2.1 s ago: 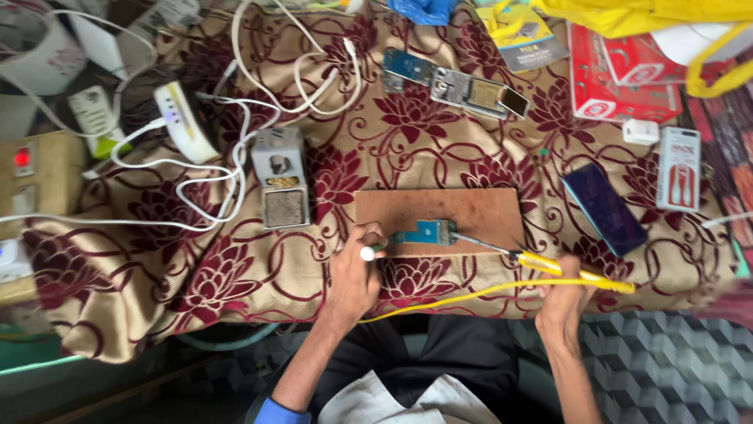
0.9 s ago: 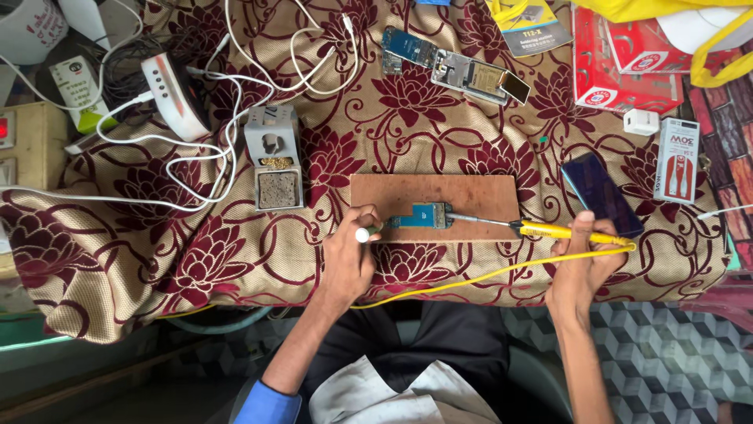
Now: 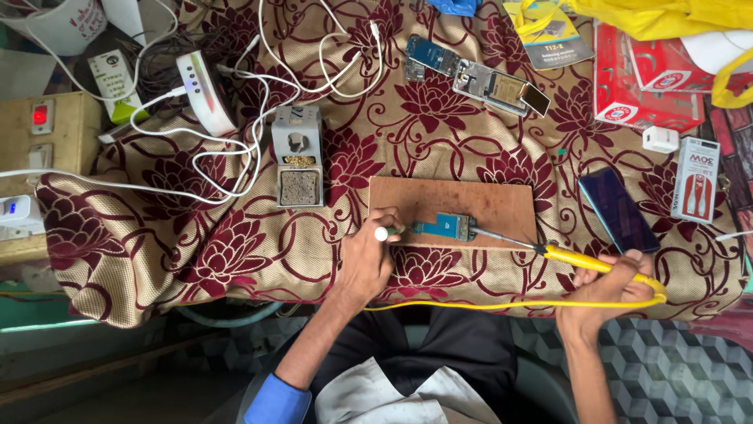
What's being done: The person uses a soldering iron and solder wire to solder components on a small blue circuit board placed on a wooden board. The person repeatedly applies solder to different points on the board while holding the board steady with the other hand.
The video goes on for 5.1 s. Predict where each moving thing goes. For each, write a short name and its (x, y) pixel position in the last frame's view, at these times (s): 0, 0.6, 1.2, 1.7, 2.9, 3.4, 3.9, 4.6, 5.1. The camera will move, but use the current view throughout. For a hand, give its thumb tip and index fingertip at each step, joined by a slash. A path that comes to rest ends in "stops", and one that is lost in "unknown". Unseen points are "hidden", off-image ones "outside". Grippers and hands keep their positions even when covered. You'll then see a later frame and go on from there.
yellow soldering iron: (561, 254) (562, 253) (562, 247) (552, 250) (557, 246) (557, 244) (552, 242) (541, 244) (548, 221)
small blue circuit board: (447, 226) (447, 226) (447, 226) (446, 213) (443, 217) (443, 217) (443, 217) (435, 239) (439, 226)
right hand: (634, 253)/(613, 266) (628, 251)/(612, 263) (615, 237)/(601, 255) (603, 247)/(584, 259) (597, 255)/(577, 248) (598, 247)/(579, 246) (588, 245)/(568, 245) (582, 235)/(560, 238) (589, 209)/(570, 214)

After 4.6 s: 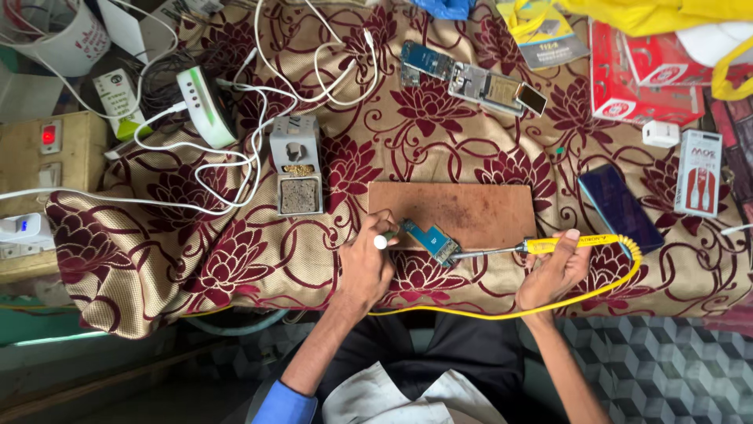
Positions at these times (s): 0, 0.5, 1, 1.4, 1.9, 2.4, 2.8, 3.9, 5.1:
yellow soldering iron: (539, 245) (545, 221) (549, 216) (556, 233) (572, 231) (554, 241) stops
small blue circuit board: (433, 243) (436, 229) (437, 221) (442, 228) stops
right hand: (578, 234)/(558, 238) (586, 209)/(567, 214) (588, 206)/(569, 212) (602, 232)/(583, 229) (622, 239)/(601, 231) (600, 244)/(575, 236) (596, 246)/(572, 238) (596, 247)/(585, 243) (586, 247)/(582, 241)

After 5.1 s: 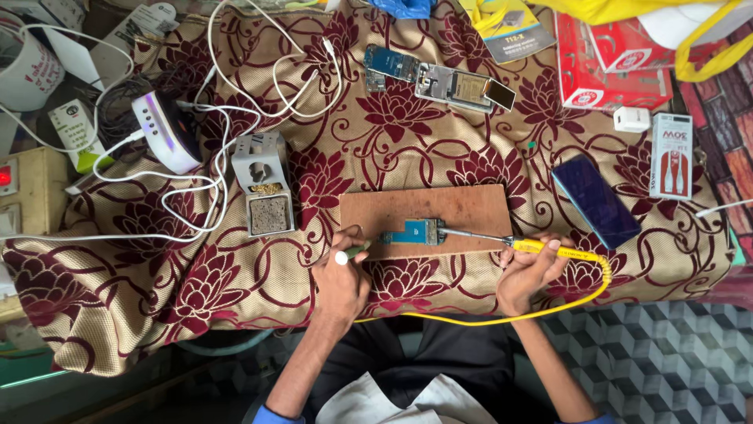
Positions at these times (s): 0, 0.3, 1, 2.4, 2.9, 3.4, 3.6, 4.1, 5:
left hand: (354, 256)/(356, 245) (354, 258)/(354, 240) (354, 262)/(355, 241) (358, 266)/(360, 244) (354, 270)/(357, 246) (356, 275)/(357, 235) (353, 273)/(356, 239) (348, 270)/(352, 238) (352, 265)/(352, 246)
right hand: (559, 245)/(555, 238) (575, 248)/(556, 240) (561, 238)/(550, 237) (558, 245)/(553, 239) (550, 253)/(548, 244) (553, 247)/(542, 240) (550, 245)/(539, 240) (543, 247)/(541, 239) (554, 253)/(544, 249)

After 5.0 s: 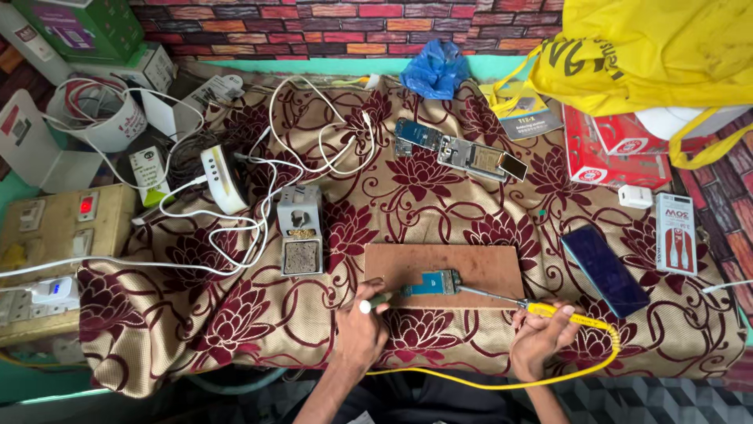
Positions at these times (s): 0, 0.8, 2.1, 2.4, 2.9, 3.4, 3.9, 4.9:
yellow soldering iron: (538, 309) (535, 304) (535, 307) (536, 305) (535, 299) (539, 299) (529, 288) (535, 299)
right hand: (572, 309)/(562, 305) (568, 307)/(562, 301) (566, 306)/(556, 300) (563, 298)/(559, 297) (571, 300)/(559, 289) (568, 299)/(552, 292) (556, 284)/(538, 282) (564, 299)/(548, 297)

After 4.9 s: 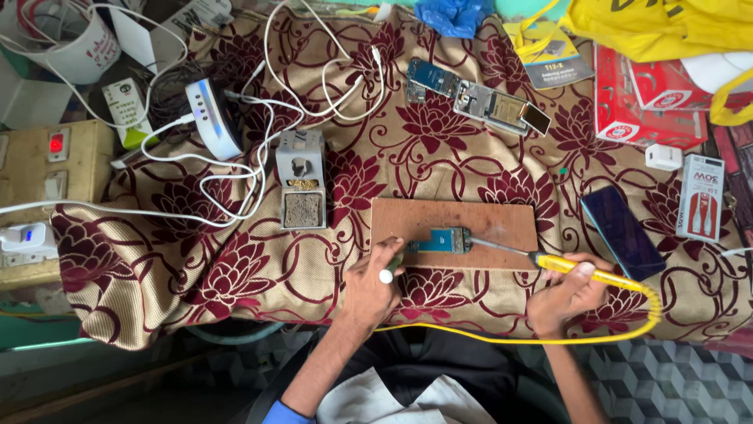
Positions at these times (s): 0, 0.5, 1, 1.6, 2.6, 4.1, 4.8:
left hand: (396, 268)/(399, 239) (395, 265)/(399, 239) (398, 266)/(399, 236) (392, 266)/(399, 235) (394, 267)/(399, 239) (392, 269)/(391, 244) (387, 271)/(391, 258)

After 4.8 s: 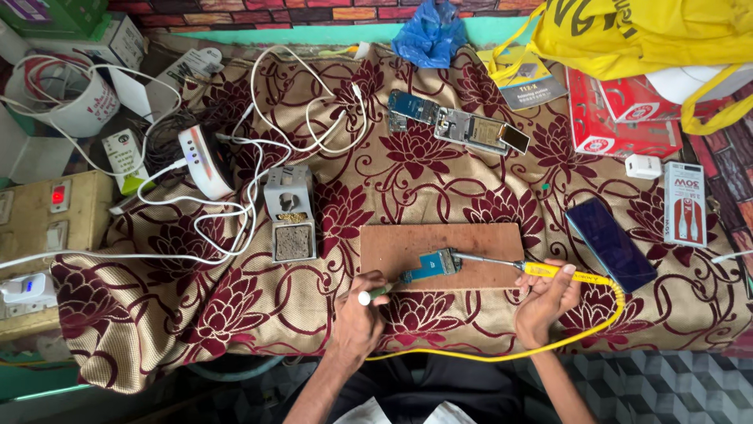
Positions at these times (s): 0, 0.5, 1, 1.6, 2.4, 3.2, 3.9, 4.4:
yellow soldering iron: (537, 270) (538, 271) (537, 271) (538, 272) (538, 273) (539, 274) (537, 293) (558, 287)
green screwdriver with white cap: (376, 292) (373, 291) (375, 291) (373, 291) (374, 289) (348, 278) (336, 287) (336, 287)
left hand: (376, 298)/(377, 284) (376, 300)/(375, 280) (377, 298)/(379, 280) (372, 291)/(377, 280) (373, 286)/(375, 278) (331, 295)/(353, 284) (403, 327)/(416, 304) (444, 351)/(415, 276)
right hand: (570, 270)/(548, 264) (578, 275)/(553, 268) (579, 273)/(552, 266) (578, 277)/(552, 268) (574, 272)/(552, 269) (567, 271)/(549, 272) (555, 290)/(547, 290) (588, 287)/(571, 288)

